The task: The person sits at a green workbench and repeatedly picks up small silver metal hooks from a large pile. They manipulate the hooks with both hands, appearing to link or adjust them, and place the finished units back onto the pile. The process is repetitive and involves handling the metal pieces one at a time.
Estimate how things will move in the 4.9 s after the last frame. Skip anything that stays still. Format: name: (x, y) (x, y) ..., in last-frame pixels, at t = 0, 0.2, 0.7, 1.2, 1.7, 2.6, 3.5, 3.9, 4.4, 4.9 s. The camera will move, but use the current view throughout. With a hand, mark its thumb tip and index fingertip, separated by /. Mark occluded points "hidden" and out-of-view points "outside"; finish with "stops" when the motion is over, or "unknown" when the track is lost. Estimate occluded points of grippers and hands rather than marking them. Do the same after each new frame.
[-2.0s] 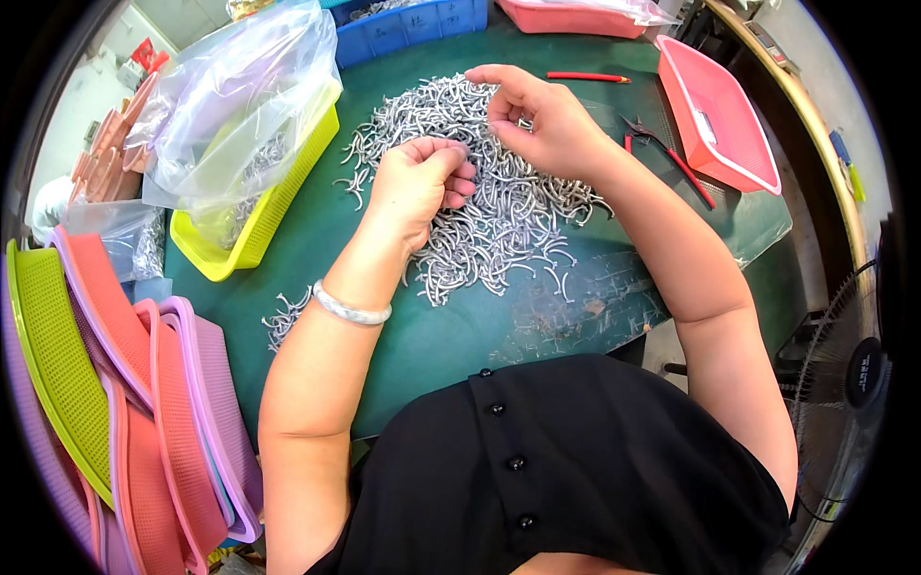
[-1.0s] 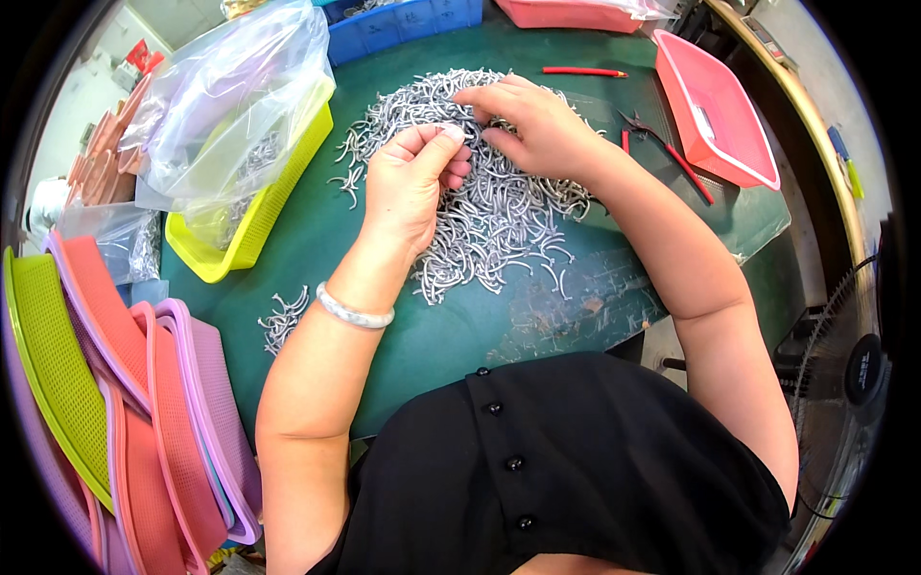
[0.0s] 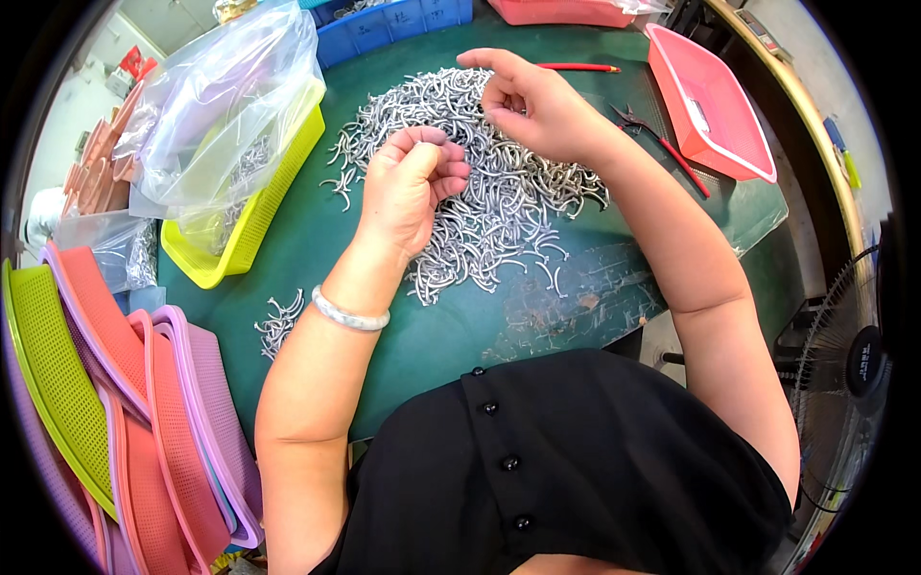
left hand: (440, 143)/(443, 135) (444, 148)/(449, 140) (446, 151)/(456, 143) (463, 143)/(464, 137) (452, 137)/(452, 128) (313, 294)/(304, 295) (461, 189)/(467, 187) (458, 195)/(464, 196) (451, 192)/(455, 204) (454, 197)/(450, 200)
right hand: (496, 114)/(464, 63) (497, 130)/(459, 80) (505, 122)/(458, 75) (487, 124)/(451, 65) (496, 125)/(448, 77) (489, 122)/(453, 80) (495, 180)/(458, 130) (504, 190)/(465, 151) (506, 205)/(466, 180) (504, 212)/(464, 188)

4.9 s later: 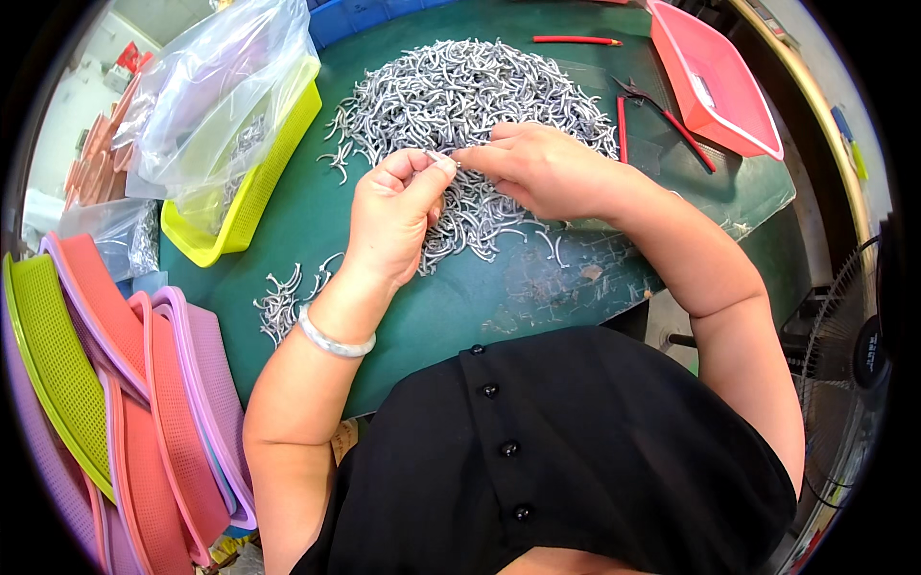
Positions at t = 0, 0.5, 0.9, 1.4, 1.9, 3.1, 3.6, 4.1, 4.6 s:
left hand: (450, 165)/(446, 169) (434, 171)/(437, 161) (478, 185)/(481, 188) (462, 176)/(471, 183) (460, 173)/(464, 179) (452, 183)/(449, 186) (284, 271)/(289, 275) (460, 193)/(475, 198) (474, 199)/(477, 204)
right hand: (504, 182)/(462, 157) (512, 170)/(458, 131) (510, 169)/(454, 118) (530, 197)/(479, 171) (519, 185)/(475, 171) (515, 194)/(464, 165) (512, 195)/(466, 179) (521, 185)/(468, 161) (526, 200)/(462, 164)

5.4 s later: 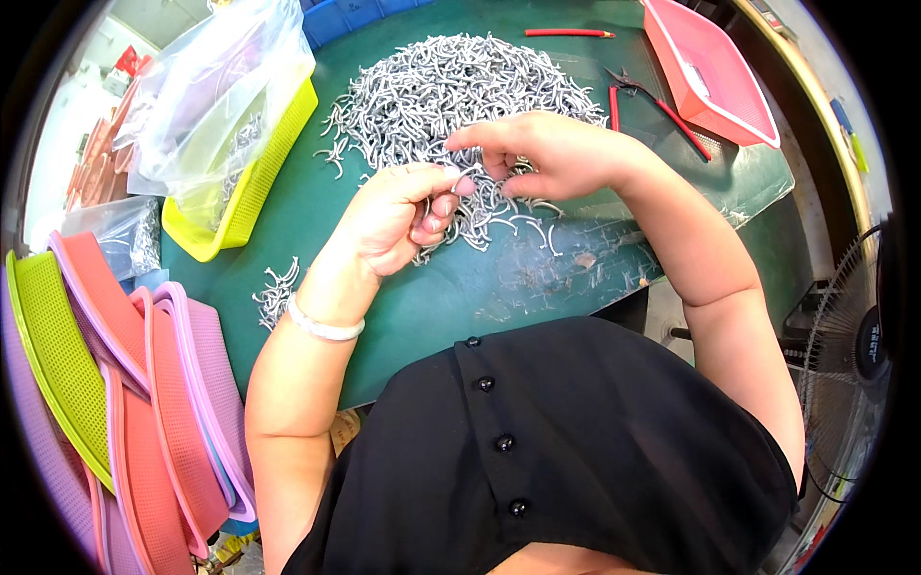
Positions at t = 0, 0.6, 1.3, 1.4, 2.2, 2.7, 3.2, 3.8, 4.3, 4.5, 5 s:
bunch of small silver metal hooks: (429, 207) (428, 203) (445, 215) (445, 216) (438, 214) stops
right hand: (514, 188)/(455, 148) (507, 177)/(455, 152) (495, 159)/(443, 115) (491, 160)/(442, 115) (498, 177)/(456, 159) (507, 163)/(449, 131) (507, 163)/(447, 128) (506, 191)/(462, 166) (500, 175)/(451, 151) (500, 172)/(451, 147) (491, 158)/(444, 112)

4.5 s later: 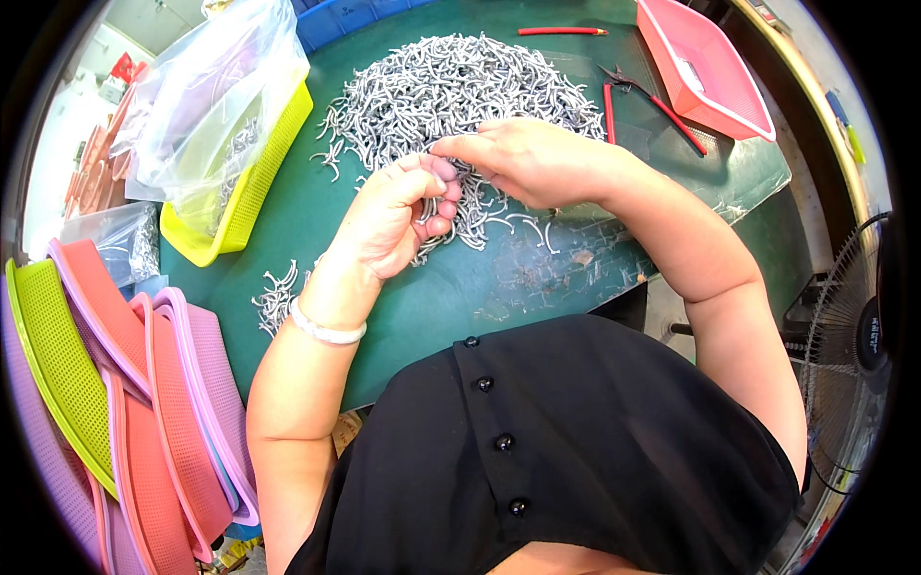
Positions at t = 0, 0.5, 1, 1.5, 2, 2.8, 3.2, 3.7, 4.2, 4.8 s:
left hand: (443, 177)/(449, 173) (458, 168)/(461, 176) (441, 160)/(447, 160) (440, 164)/(444, 165) (453, 170)/(461, 177) (455, 176)/(463, 185) (451, 174)/(463, 184) (451, 177)/(458, 178) (460, 180)/(466, 177) (465, 179)/(467, 185)
right hand: (495, 171)/(446, 148) (486, 158)/(438, 113) (489, 162)/(438, 111) (490, 178)/(435, 141) (481, 164)/(430, 110) (495, 178)/(447, 156) (508, 178)/(449, 156) (497, 158)/(444, 129) (504, 162)/(447, 134) (488, 161)/(433, 106)

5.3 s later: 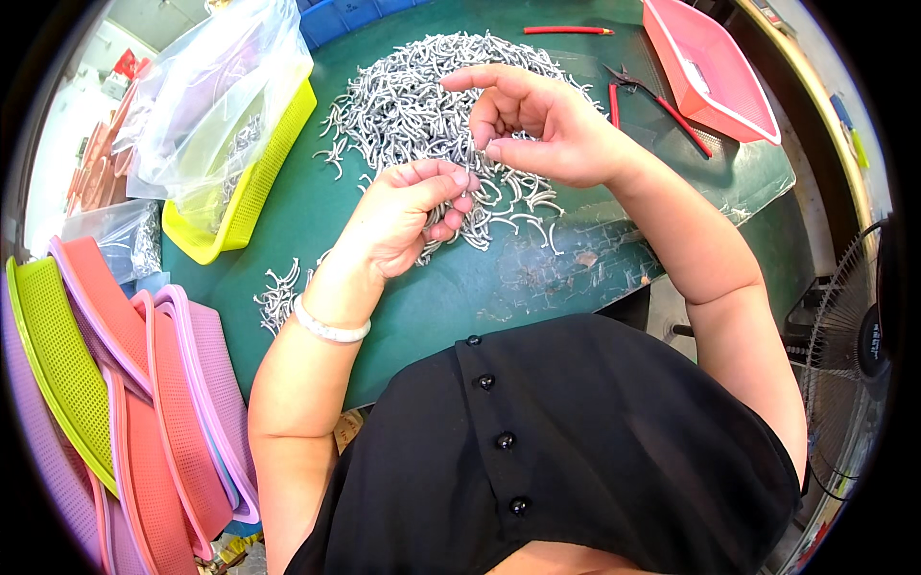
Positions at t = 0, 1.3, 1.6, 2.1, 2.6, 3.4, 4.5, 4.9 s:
left hand: (465, 176)/(471, 183) (461, 169)/(472, 183) (461, 170)/(472, 184) (456, 169)/(464, 169) (467, 165)/(472, 178) (448, 164)/(459, 176) (451, 172)/(457, 163) (464, 161)/(469, 167)
right hand: (500, 150)/(445, 87) (509, 165)/(457, 130) (505, 168)/(460, 147) (502, 158)/(444, 118) (489, 166)/(438, 98) (505, 163)/(471, 150) (510, 148)/(459, 110) (487, 167)/(440, 110)

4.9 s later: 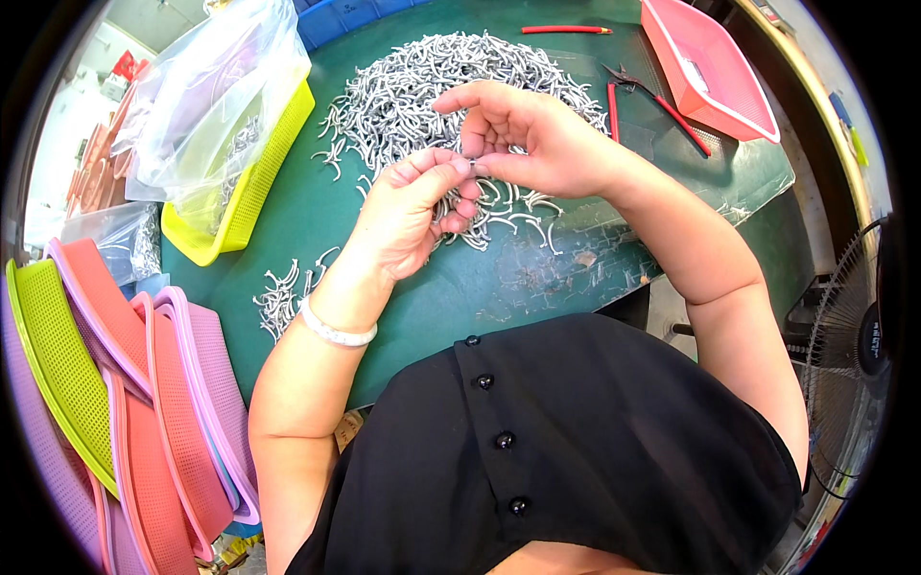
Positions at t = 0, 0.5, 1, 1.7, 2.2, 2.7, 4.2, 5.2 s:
left hand: (462, 161)/(467, 167) (459, 155)/(463, 165) (447, 158)/(450, 164) (455, 163)/(433, 173) (457, 168)/(441, 158) (458, 176)/(459, 166) (459, 159)/(464, 160) (174, 40)/(171, 44)
right hand: (485, 167)/(438, 110) (479, 163)/(440, 106) (483, 155)/(445, 108) (482, 154)/(442, 116) (481, 152)/(441, 110) (478, 152)/(447, 101) (497, 141)/(467, 93) (513, 140)/(458, 97)

